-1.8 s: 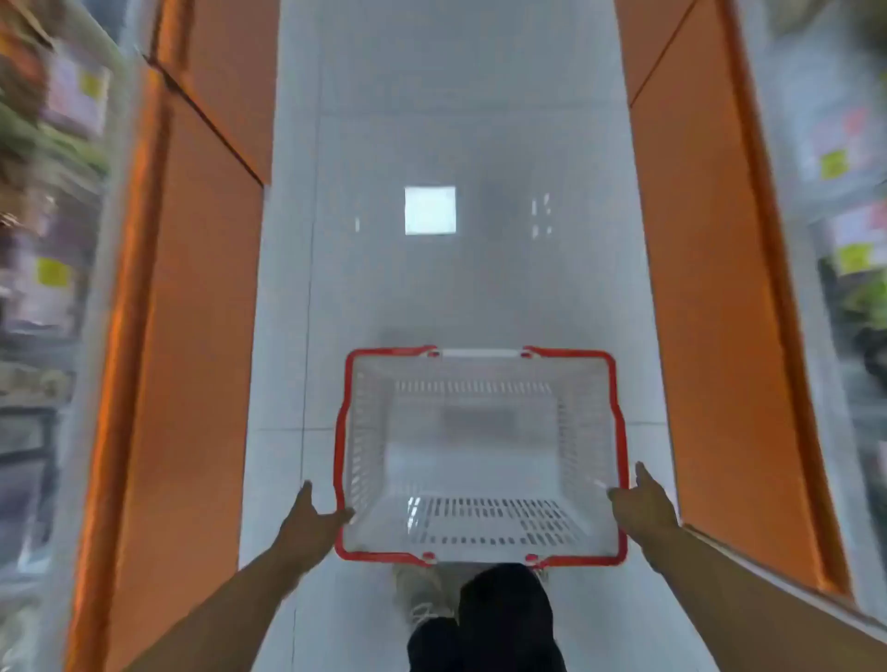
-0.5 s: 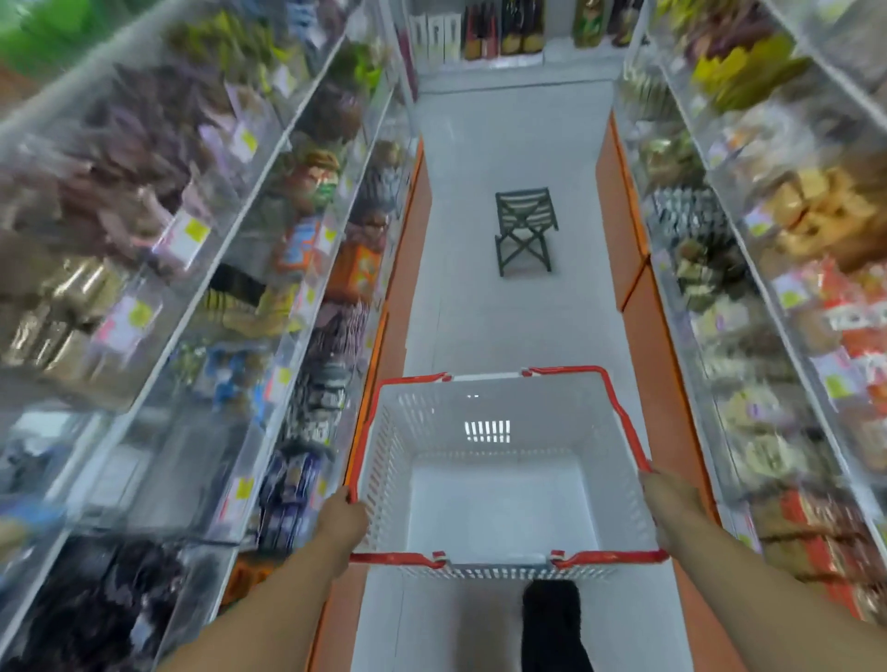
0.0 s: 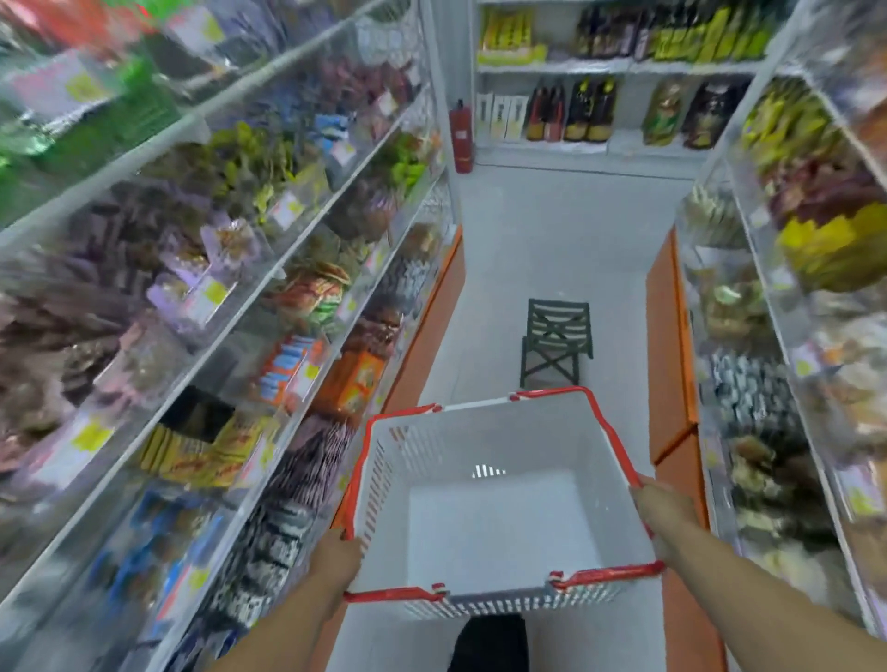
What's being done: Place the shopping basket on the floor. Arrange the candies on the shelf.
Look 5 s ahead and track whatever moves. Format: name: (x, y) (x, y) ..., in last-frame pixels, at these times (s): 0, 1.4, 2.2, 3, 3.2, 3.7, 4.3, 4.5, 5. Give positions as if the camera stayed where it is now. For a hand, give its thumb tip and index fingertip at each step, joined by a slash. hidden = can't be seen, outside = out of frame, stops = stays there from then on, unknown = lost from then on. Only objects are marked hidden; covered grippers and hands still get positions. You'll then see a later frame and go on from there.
white shopping basket with red handles: (496, 506) (454, 191) (460, 275) (460, 346) (479, 336) stops
left hand: (353, 545)/(354, 524) (449, 343)/(443, 345) (488, 385)/(484, 386) (441, 448)/(442, 463) (442, 402)/(435, 419) (428, 293)/(415, 299) (441, 323)/(438, 325) (433, 319)/(427, 322) (427, 303)/(418, 306)
right hand: (632, 493)/(625, 479) (485, 216)/(478, 218) (489, 284)/(483, 288) (477, 361)/(470, 364) (465, 358)/(463, 362) (425, 286)/(427, 287) (411, 290)/(409, 295) stops

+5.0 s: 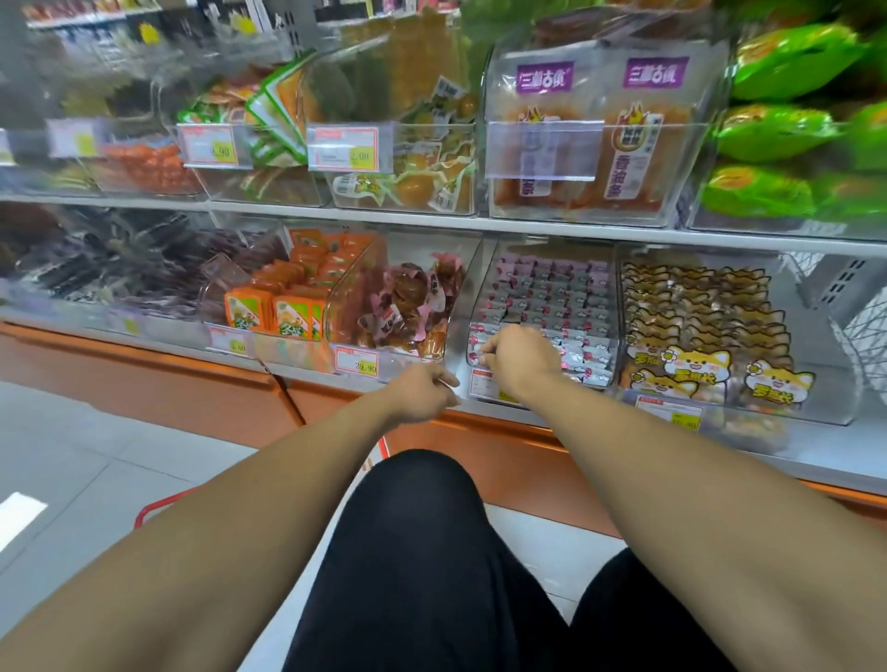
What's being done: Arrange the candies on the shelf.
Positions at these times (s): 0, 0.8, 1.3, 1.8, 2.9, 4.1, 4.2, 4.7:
silver wrapped candy bar: hidden hidden (485, 306) (487, 308) (498, 316) (511, 303) (512, 306) (493, 332)
left hand: (457, 397)/(455, 383) (451, 372)/(456, 377) (482, 321)/(465, 305) (464, 319)/(456, 314) (469, 302)/(481, 329) (478, 345)/(479, 338) (478, 337)/(478, 339) (478, 326)/(472, 338)
right hand: (486, 356)/(481, 358) (490, 355)/(485, 363) (496, 284)/(497, 294) (518, 289)/(515, 293) (508, 315)/(508, 294) (505, 290)/(531, 289) (503, 297)/(529, 296) (495, 342)/(506, 317)

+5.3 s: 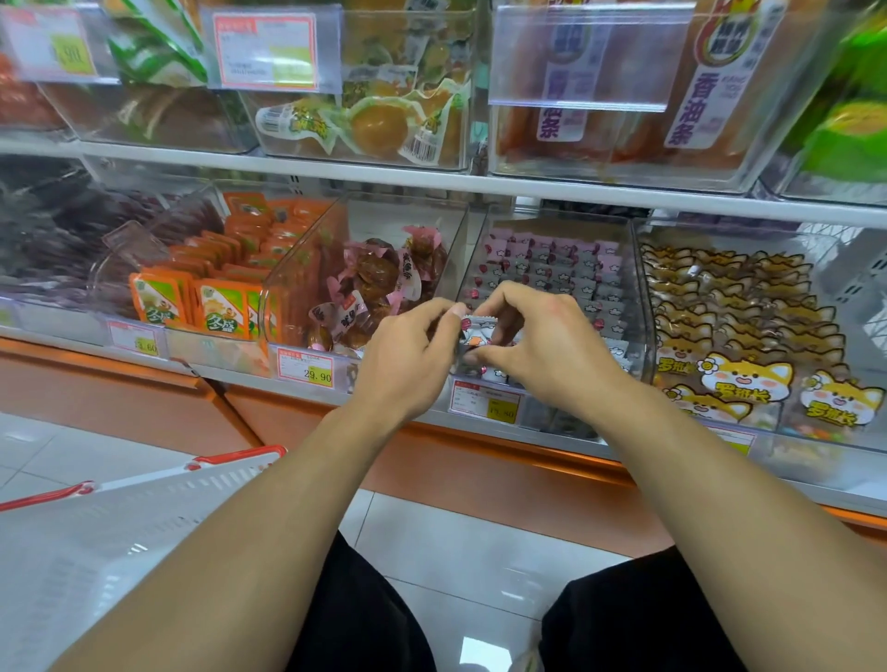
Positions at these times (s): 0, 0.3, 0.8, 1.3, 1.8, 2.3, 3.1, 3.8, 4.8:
silver wrapped candy bar: hidden hidden hidden (479, 362) (510, 329) (516, 296) (520, 306) (515, 304) (490, 355)
left hand: (457, 303)/(469, 329) (492, 329)/(460, 349) (479, 334)/(472, 348) (463, 351)/(467, 340) (459, 355)/(468, 331) (488, 297)/(486, 296) (443, 319)/(485, 308) (486, 297)/(497, 324) (485, 353)/(500, 337)
right hand: (462, 357)/(476, 320) (501, 358)/(477, 327) (474, 339)/(481, 340) (479, 360)/(494, 357) (527, 289)/(534, 299) (565, 287)/(566, 287) (590, 304)/(590, 307) (561, 300)/(567, 279) (493, 365)/(487, 346)

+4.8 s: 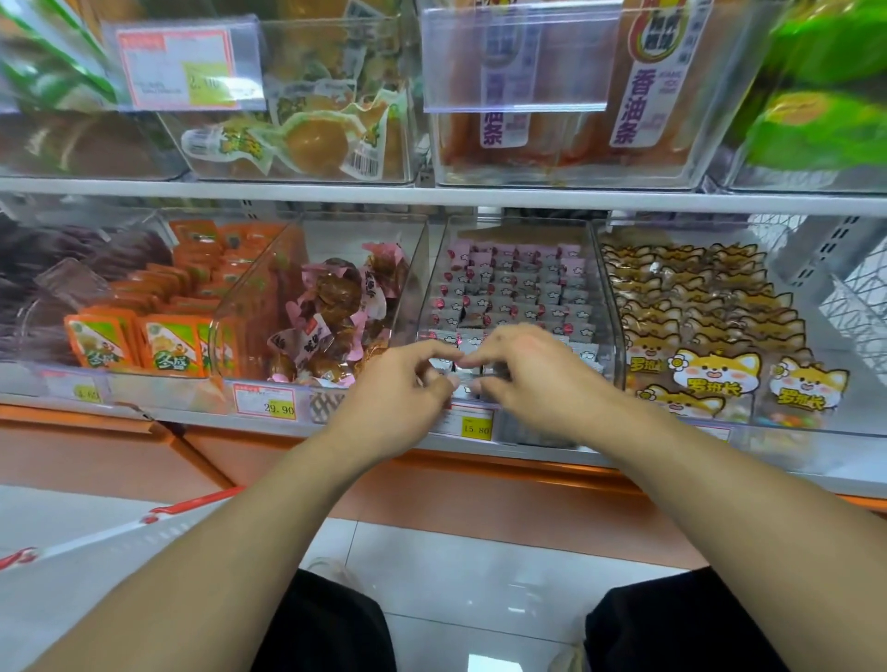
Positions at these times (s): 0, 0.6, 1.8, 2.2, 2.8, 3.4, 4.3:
silver wrapped candy bar: hidden (519, 317) (502, 333) (503, 354) (504, 363) hidden hidden
silver wrapped candy bar: hidden hidden hidden hidden hidden (517, 376) (515, 324)
left hand: (453, 370)/(467, 353) (474, 371)/(469, 352) (459, 332)/(465, 333) (476, 387)/(474, 351) (476, 398)/(475, 341) (499, 414)/(499, 381) (457, 339)/(458, 336)
right hand: (463, 381)/(455, 362) (567, 276)/(569, 286) (541, 332)/(540, 306) (539, 346)/(535, 328) (504, 376)/(497, 339) (522, 366)/(528, 374) (573, 309)/(565, 314)

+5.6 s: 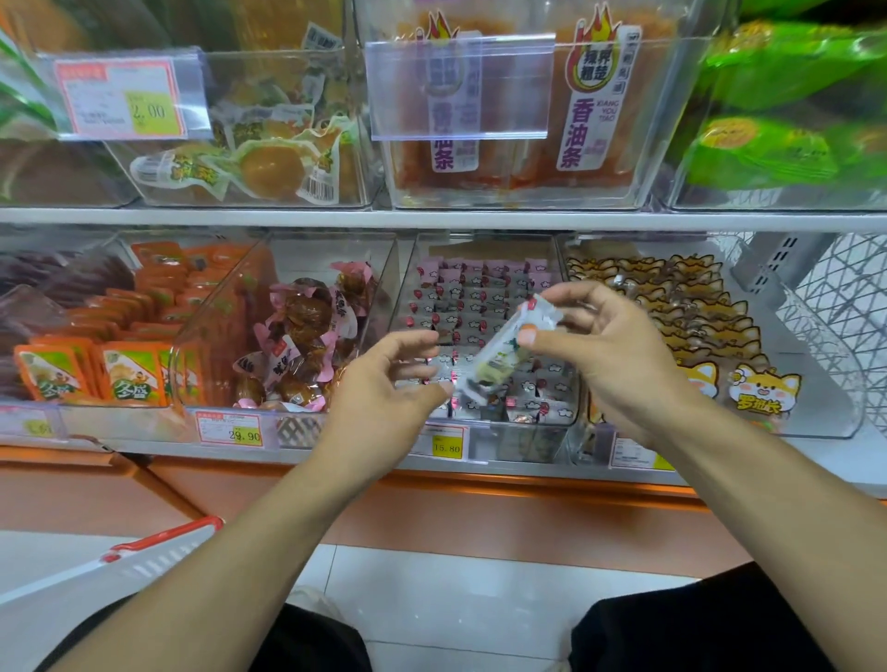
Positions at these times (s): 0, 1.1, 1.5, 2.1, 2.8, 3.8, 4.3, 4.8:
silver wrapped candy bar: (506, 352) (491, 397) hidden hidden hidden hidden hidden hidden
silver wrapped candy bar: hidden hidden (516, 398) (498, 340) (488, 355) (509, 352) (536, 370) (524, 400)
left hand: (447, 385)/(439, 335) (494, 433)/(495, 357) (493, 454)/(494, 374) (443, 349)/(449, 350) (445, 339)/(440, 347) (458, 400)/(456, 350) (507, 455)/(509, 378) (503, 438)/(502, 390)
right hand: (518, 342)/(540, 301) (501, 410)/(487, 391) (515, 378)/(521, 383) (548, 323)/(543, 325) (525, 339)/(514, 341) (536, 337)/(538, 313) (523, 376)/(535, 348) (517, 399)/(512, 376)

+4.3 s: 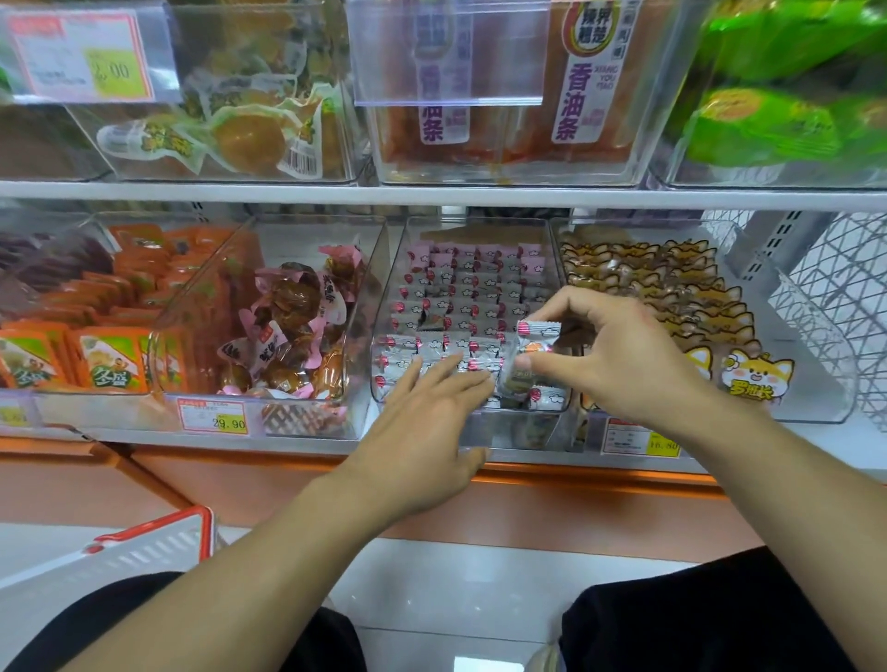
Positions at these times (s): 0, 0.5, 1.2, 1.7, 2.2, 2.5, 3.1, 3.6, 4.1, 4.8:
silver wrapped candy bar: (528, 355) (516, 385) hidden hidden hidden hidden hidden hidden hidden hidden
silver wrapped candy bar: hidden hidden (538, 390) (553, 309) (491, 320) (493, 326) (524, 358) (520, 352) (571, 328) (545, 381)
left hand: (499, 442)/(501, 363) (495, 424)/(494, 376) (514, 461)/(522, 375) (520, 420)/(512, 362) (433, 319)/(448, 337) (424, 334)/(436, 334) (477, 340)/(488, 351) (504, 381)/(484, 325) (526, 389)/(515, 353) (522, 374)/(527, 370)
right hand: (515, 360)/(528, 332) (509, 384)/(504, 361) (537, 383)/(527, 374) (605, 256)/(612, 270) (548, 322)/(542, 325) (549, 324)/(544, 328) (527, 382)/(539, 329) (551, 334)/(541, 327) (594, 306)/(606, 278) (552, 383)/(545, 368)

